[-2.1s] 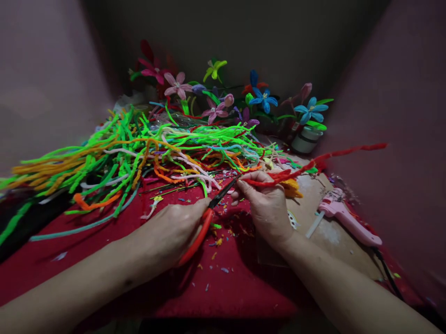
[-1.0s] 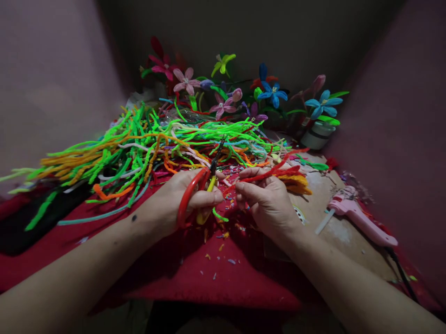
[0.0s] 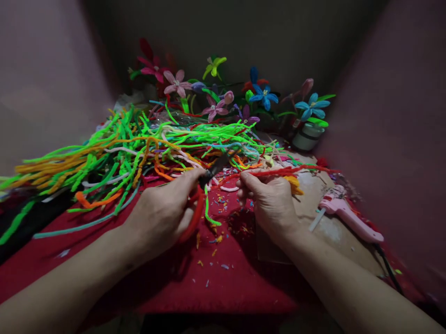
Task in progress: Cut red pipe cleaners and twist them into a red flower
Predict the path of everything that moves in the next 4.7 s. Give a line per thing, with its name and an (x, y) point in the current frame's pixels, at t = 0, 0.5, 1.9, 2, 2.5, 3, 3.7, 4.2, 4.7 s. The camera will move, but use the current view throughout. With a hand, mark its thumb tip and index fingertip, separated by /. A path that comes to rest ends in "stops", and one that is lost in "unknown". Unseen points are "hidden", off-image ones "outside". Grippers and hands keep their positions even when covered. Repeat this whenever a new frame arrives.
scissors with red and yellow handles: (203, 181) (210, 196) (207, 193) (194, 179) (199, 173) (197, 171) (199, 171) (209, 193) (210, 195)
red pipe cleaner: (279, 171) (281, 171) (278, 171) (278, 171) (263, 187) (274, 191) (285, 192) (314, 196) (312, 194)
left hand: (196, 199)/(207, 173) (194, 207)/(206, 186) (199, 206)/(209, 184) (204, 196)/(205, 180) (221, 193)/(215, 183) (218, 193)/(213, 171) (219, 195)/(217, 175) (199, 205)/(208, 184) (195, 205)/(205, 189)
right hand: (241, 173)/(239, 184) (244, 171)/(241, 178) (243, 172)/(240, 180) (243, 172)/(240, 180) (225, 190)/(225, 195) (221, 192)/(222, 198) (223, 191)/(222, 198) (245, 168)/(243, 172) (244, 171)/(242, 173)

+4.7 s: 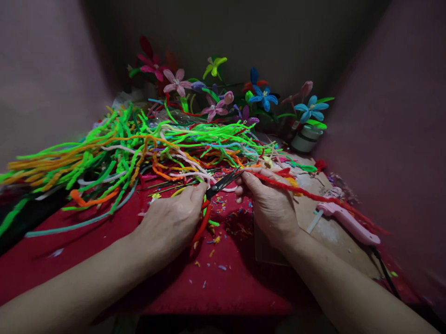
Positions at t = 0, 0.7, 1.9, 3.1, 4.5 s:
scissors with red and yellow handles: (208, 196) (204, 195) (195, 176) stops
red pipe cleaner: (310, 196) (308, 195) (285, 211) (286, 186) (226, 192)
left hand: (192, 205)/(203, 189) (194, 205)/(205, 191) (212, 199)/(211, 195) (214, 195)/(205, 190) (215, 198)/(204, 187)
right hand: (243, 171)/(240, 174) (240, 173)/(239, 176) (214, 199)/(214, 204) (216, 197)/(219, 208) (216, 194)/(220, 203)

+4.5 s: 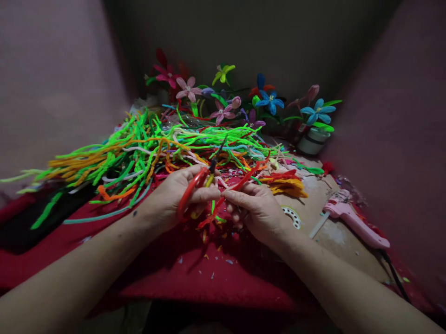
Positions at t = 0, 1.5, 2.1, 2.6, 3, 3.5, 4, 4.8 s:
scissors with red and yellow handles: (208, 173) (217, 180) (219, 181) (214, 176) (206, 166) (204, 179) stops
red pipe cleaner: (233, 189) (216, 202) (208, 221) (220, 207) (220, 198) (219, 206) (236, 184) (236, 189)
left hand: (224, 194)/(214, 185) (232, 202)/(221, 201) (231, 207)/(226, 194) (222, 196)/(211, 203) (223, 193)/(215, 168) (201, 186)/(208, 173) (234, 191)/(236, 190) (232, 189)/(230, 194)
right hand: (225, 191)/(228, 200) (239, 178)/(237, 181) (239, 179)/(238, 185) (240, 178)/(242, 186) (240, 177)/(242, 184) (243, 177)/(246, 182) (242, 176)/(245, 183) (237, 178)/(241, 185)

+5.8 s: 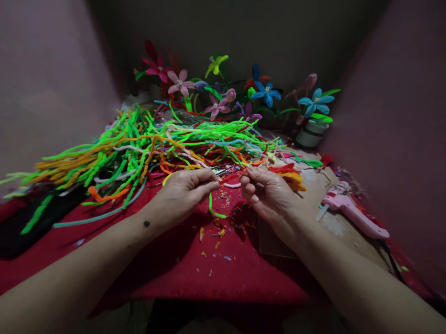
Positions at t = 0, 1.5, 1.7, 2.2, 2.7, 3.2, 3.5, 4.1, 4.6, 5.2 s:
scissors with red and yellow handles: (215, 173) (215, 173) (215, 173) (199, 194) (205, 179) (206, 179) (206, 180) stops
red pipe cleaner: (231, 175) (218, 154) (211, 149) (216, 151) (228, 163) (230, 164) (234, 166) stops
right hand: (245, 168)/(250, 174) (276, 148)/(282, 152) (274, 151)/(279, 152) (266, 154)/(270, 154) (259, 155)/(258, 160) (255, 158)/(254, 165) (254, 159)/(253, 166) (251, 160)/(250, 168) stops

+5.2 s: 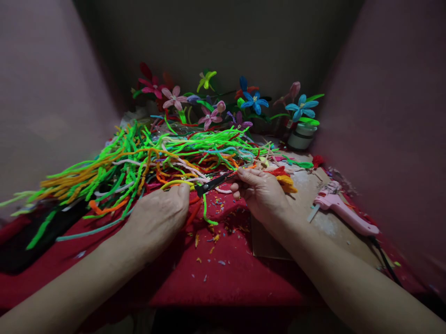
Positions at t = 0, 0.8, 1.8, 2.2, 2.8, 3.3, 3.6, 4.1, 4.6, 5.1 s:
scissors with red and yellow handles: (196, 192) (191, 183) (199, 189) (198, 191) (198, 192) (197, 192) (199, 191) (197, 200) (203, 204) (210, 210)
red pipe cleaner: (223, 176) (217, 178) (224, 175) (222, 176) (223, 178) (222, 179) (223, 178) (213, 175) (217, 175) (202, 172)
left hand: (176, 199)/(178, 206) (179, 200)/(180, 200) (179, 197)/(182, 202) (177, 197)/(180, 204) (178, 197)/(181, 204) (175, 198)/(179, 205) (177, 199)/(181, 205) (177, 209)/(179, 213) unknown
right hand: (236, 170)/(237, 177) (238, 167)/(240, 173) (241, 168)/(241, 174) (238, 170)/(237, 175) (237, 172)/(238, 177) (237, 172)/(238, 177) (238, 171)/(239, 176) (242, 162)/(247, 167) (248, 162)/(248, 167) (237, 168)/(239, 171)

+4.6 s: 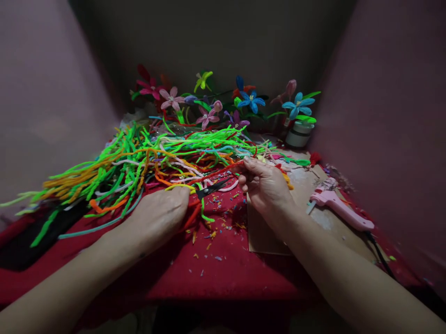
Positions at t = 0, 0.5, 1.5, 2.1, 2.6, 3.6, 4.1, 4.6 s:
red pipe cleaner: (213, 173) (198, 170) (209, 164) (218, 172) (217, 187) (214, 188) (211, 188) (208, 184)
right hand: (243, 160)/(243, 164) (233, 166)/(234, 169) (237, 164)/(242, 166) (222, 174)/(221, 172) (215, 187)/(217, 195) (208, 195)/(214, 204) stops

